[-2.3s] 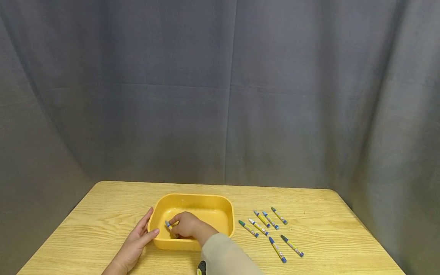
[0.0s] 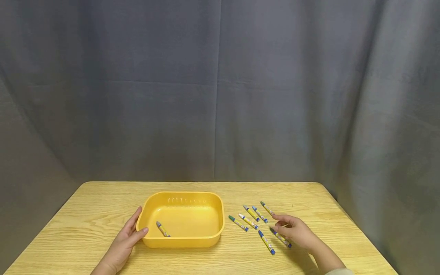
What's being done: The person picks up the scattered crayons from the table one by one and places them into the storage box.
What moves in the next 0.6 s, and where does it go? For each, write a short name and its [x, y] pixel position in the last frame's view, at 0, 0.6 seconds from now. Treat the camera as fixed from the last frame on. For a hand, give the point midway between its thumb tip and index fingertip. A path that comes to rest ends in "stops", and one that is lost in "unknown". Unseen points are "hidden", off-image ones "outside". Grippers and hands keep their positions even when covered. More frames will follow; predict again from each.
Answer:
right hand: [271, 217] [273, 229]

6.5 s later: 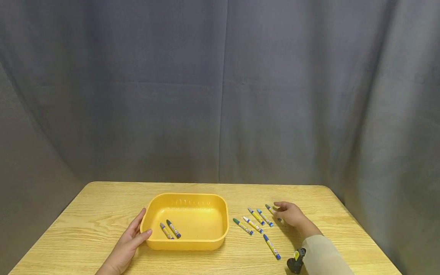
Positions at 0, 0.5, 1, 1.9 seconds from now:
gray-green crayon: [274, 212] [273, 212] [263, 199] [213, 192]
right hand: [271, 205] [271, 208] [261, 194] [213, 188]

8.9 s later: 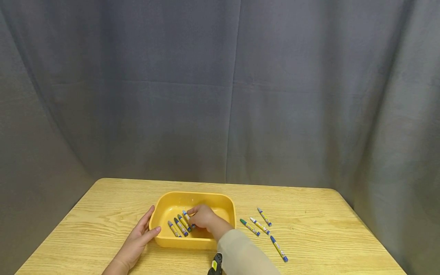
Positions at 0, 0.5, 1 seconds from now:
right hand: [190, 214] [191, 212] [208, 199]

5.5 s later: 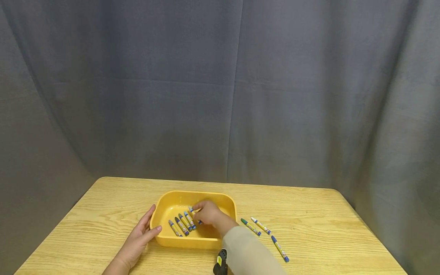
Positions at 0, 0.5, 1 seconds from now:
right hand: [195, 210] [195, 212] [201, 200]

